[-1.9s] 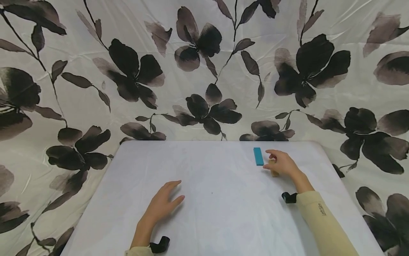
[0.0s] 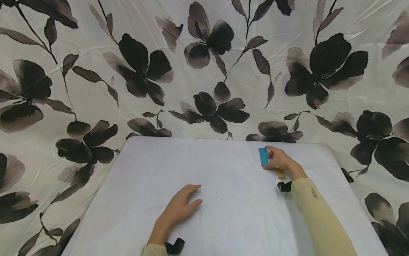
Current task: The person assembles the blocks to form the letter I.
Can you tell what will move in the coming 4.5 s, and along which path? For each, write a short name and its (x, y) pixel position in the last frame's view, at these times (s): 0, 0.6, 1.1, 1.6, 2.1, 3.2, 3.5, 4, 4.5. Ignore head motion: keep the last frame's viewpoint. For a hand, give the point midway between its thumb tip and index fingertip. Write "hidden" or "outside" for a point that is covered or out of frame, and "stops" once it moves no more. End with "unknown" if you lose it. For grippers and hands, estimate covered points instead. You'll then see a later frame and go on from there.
blue rectangular block: (263, 156) (263, 156) (261, 156) (261, 156) (261, 156) (251, 160) (246, 162) (239, 166) (233, 168)
left hand: (196, 192) (198, 191) (200, 190) (205, 186) (209, 182) (215, 171) (216, 170) (216, 167) (214, 166)
right hand: (257, 156) (256, 156) (254, 155) (254, 156) (253, 155) (244, 159) (239, 162) (233, 165) (227, 168)

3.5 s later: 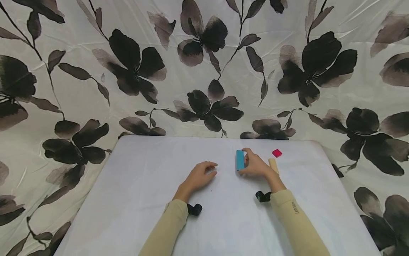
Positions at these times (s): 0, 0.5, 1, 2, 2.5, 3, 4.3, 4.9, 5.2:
blue rectangular block: (240, 160) (234, 164) (228, 166) (220, 171) stops
right hand: (234, 160) (227, 163) (221, 166) (214, 170) stops

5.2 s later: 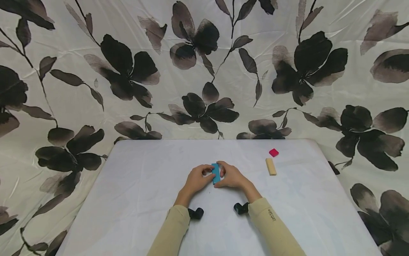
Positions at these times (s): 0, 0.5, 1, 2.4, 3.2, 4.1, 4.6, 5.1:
right hand: (209, 173) (209, 173) (213, 170) (253, 164) (264, 163) (264, 166) stops

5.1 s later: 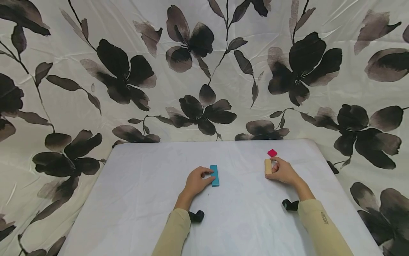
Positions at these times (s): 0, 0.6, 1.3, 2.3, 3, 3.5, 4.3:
tan wooden block: (268, 167) (259, 170) (249, 176) (232, 187) (225, 191) (223, 194) (219, 195)
right hand: (261, 167) (252, 170) (242, 176) (225, 187) (219, 191) (216, 193) (212, 195)

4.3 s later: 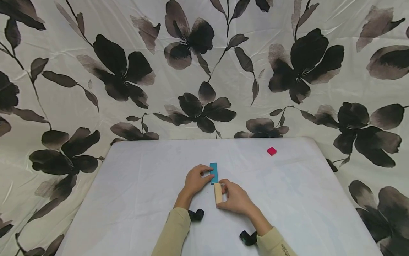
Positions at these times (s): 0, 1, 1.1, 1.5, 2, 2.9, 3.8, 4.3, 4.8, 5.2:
left hand: (208, 172) (208, 172) (208, 172) (208, 172) (208, 172) (207, 172) (207, 171) (206, 176) (207, 179) (208, 181)

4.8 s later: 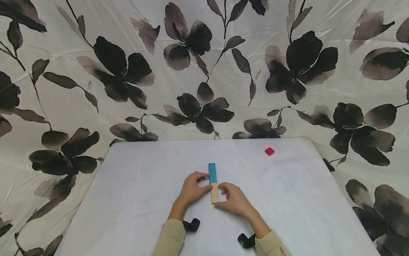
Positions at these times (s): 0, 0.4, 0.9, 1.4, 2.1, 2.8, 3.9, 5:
small red square block: (270, 151) (270, 151) (270, 151) (270, 151) (270, 151) (270, 151) (268, 150) (253, 148)
right hand: (210, 195) (209, 194) (217, 178) (233, 159) (253, 147) (265, 149) (263, 151) (247, 148)

